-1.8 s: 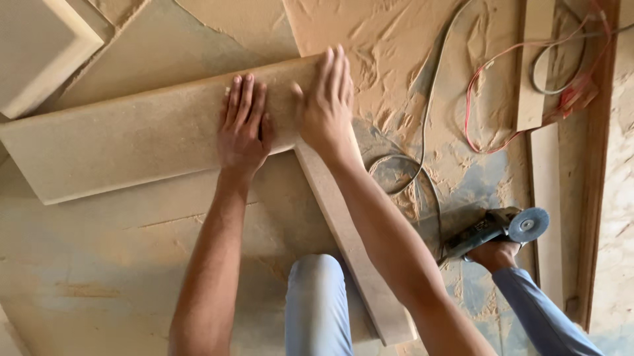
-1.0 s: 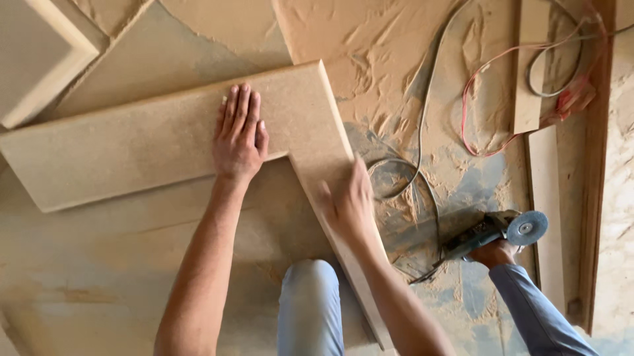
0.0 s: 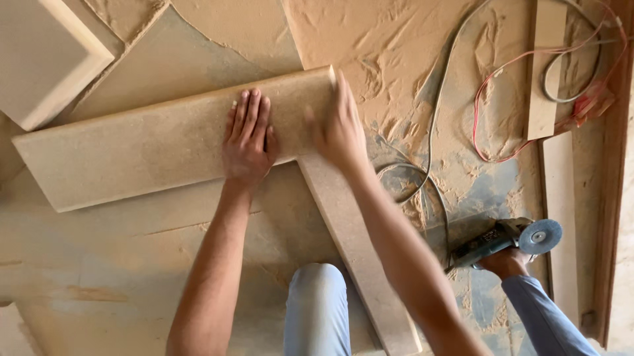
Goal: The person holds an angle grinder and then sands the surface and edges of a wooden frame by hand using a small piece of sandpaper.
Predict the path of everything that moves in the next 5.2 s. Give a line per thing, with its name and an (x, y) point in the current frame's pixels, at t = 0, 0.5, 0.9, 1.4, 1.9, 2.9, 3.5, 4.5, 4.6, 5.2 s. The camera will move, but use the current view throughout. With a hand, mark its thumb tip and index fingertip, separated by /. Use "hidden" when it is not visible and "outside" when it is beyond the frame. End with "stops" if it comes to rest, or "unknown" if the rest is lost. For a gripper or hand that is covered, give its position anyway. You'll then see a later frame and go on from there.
small piece of sandpaper: hidden hidden hidden (357, 141) (347, 114) (344, 112) hidden (356, 135) (354, 130) (343, 104)
right hand: (309, 112)/(342, 77) (314, 145)/(351, 112) (311, 119)/(348, 82) (363, 156)/(363, 134) (338, 150)/(358, 115) (320, 150)/(355, 123) (353, 219)/(385, 190) (326, 157)/(360, 123) (314, 123)/(347, 89) (317, 144)/(352, 104)

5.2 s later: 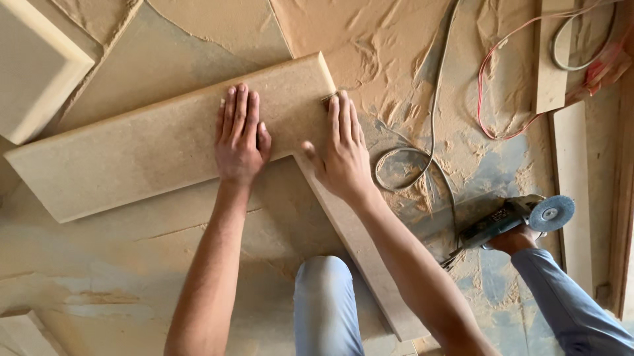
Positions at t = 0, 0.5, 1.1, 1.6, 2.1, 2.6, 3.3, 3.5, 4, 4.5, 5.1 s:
small piece of sandpaper: (329, 100) (319, 54) (309, 50) (326, 90) (305, 54) (313, 69) (325, 90) (311, 52) (317, 65) (333, 97) (356, 155)
right hand: (305, 143)/(338, 100) (306, 91)/(328, 52) (301, 90)/(320, 44) (313, 130)/(335, 81) (293, 90)/(316, 51) (306, 120)/(324, 81) (315, 132)/(335, 85) (305, 102)/(327, 54) (306, 116)/(326, 67) (312, 128)/(336, 79) (311, 125)/(334, 71)

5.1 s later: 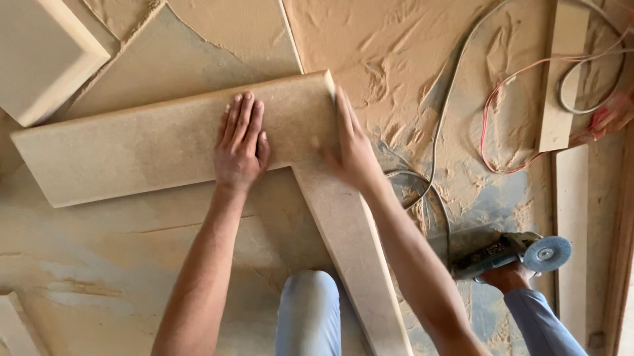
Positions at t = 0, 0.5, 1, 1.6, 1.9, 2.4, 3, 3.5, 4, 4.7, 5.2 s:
small piece of sandpaper: (359, 175) (372, 216) (372, 208) hidden hidden hidden hidden (328, 80) (331, 80) (333, 81) hidden
left hand: (260, 131)/(259, 101) (259, 124)/(252, 95) (261, 124)/(257, 95) (262, 118)/(256, 90) (260, 121)/(254, 92) (257, 121)/(253, 92) (259, 129)/(253, 99) (258, 127)/(255, 97) (259, 126)/(255, 96) (258, 122)/(254, 91) (250, 121)/(245, 91)
right hand: (318, 144)/(344, 95) (353, 249)/(374, 205) (351, 225)/(374, 187) (350, 230)/(374, 195) (337, 213)/(363, 180) (336, 213)/(362, 182) (320, 182)/(349, 147) (313, 114)/(338, 77) (319, 121)/(338, 78) (318, 115)/(337, 69) (326, 195)/(356, 158)

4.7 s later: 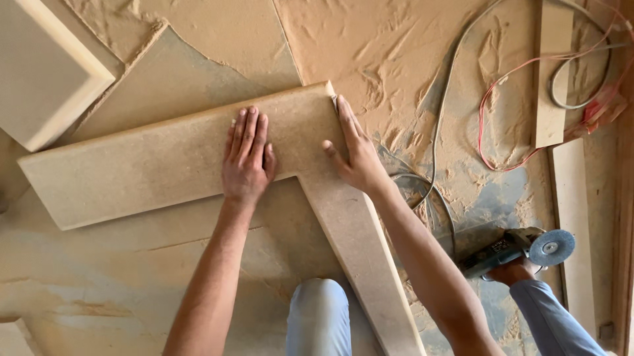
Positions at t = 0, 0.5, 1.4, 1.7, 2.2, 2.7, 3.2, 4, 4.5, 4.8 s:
small piece of sandpaper: (336, 102) hidden hidden hidden hidden hidden hidden (401, 291) (382, 248) (327, 106)
left hand: (267, 143)/(262, 114) (259, 142)/(254, 116) (270, 140)/(268, 114) (279, 143)/(279, 122) (266, 147)/(265, 128) (297, 176)/(282, 154) (306, 224)/(282, 198) (327, 228)/(301, 173) (337, 208)/(307, 149) (338, 219)/(310, 162)
right hand: (324, 134)/(339, 91) (335, 208)/(361, 172) (366, 269)/(399, 242) (350, 230)/(385, 201) (365, 260)/(389, 236) (375, 308)/(403, 284) outside/(412, 331) (377, 313)/(406, 293) (372, 275)/(389, 249) (317, 130)/(336, 102)

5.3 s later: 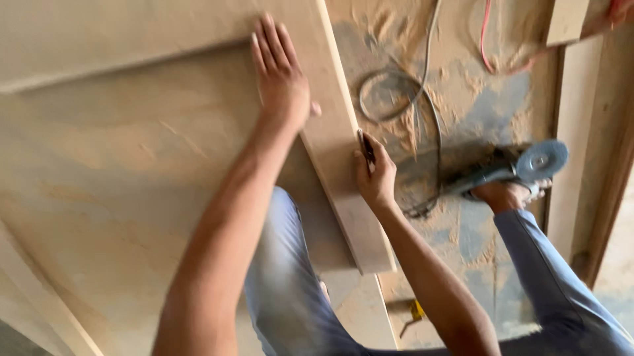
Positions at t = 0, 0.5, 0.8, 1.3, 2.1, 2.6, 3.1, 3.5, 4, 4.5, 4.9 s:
L-shaped wooden frame: (287, 15) (334, 128) (354, 155) (324, 109) (238, 105) (240, 146) (231, 144) (227, 153) (226, 141) (225, 133) (231, 135)
small piece of sandpaper: (366, 146) (388, 202) (396, 192) (393, 245) (500, 241) (427, 241) (434, 240) (439, 219) (424, 244) (440, 210) (434, 234)
right hand: (357, 151)/(366, 132) (379, 202)/(383, 190) (390, 195)/(391, 191) (388, 239)/(390, 233) (487, 245)/(495, 235) (409, 248)/(433, 243) (407, 238)/(438, 237) (411, 232)/(440, 229) (410, 244)/(436, 234) (410, 224)/(440, 219) (418, 235)/(443, 223)

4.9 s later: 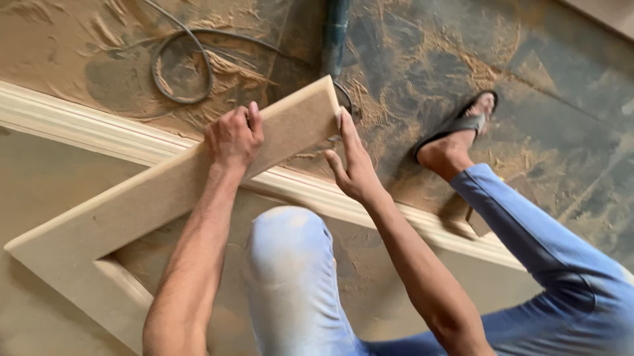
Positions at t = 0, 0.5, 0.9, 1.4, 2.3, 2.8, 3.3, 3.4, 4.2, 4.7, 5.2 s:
L-shaped wooden frame: (99, 231) (104, 232) (111, 237) (112, 239) (113, 258) (106, 253) (109, 248) (107, 248) (92, 251) (95, 242) (106, 247)
small piece of sandpaper: (340, 116) (328, 76) (330, 103) (317, 76) (309, 85) (316, 108) (312, 91) (330, 127) (306, 74) (325, 96) (330, 105)
left hand: (256, 107)/(251, 124) (258, 107)/(252, 124) (253, 105)/(249, 124) (255, 108)/(251, 127) (241, 105)/(239, 126) (240, 105)/(239, 126) (238, 101)/(238, 125) (236, 98)/(237, 123) stops
right hand: (323, 135)/(340, 94) (326, 118)/(335, 80) (318, 122)/(333, 84) (313, 121)/(330, 83) (317, 111)/(315, 78) (324, 124)/(314, 89) (326, 124)/(318, 97) (338, 137)/(333, 111) (321, 112)/(316, 79) (330, 117)/(324, 85) (339, 128)/(328, 104)

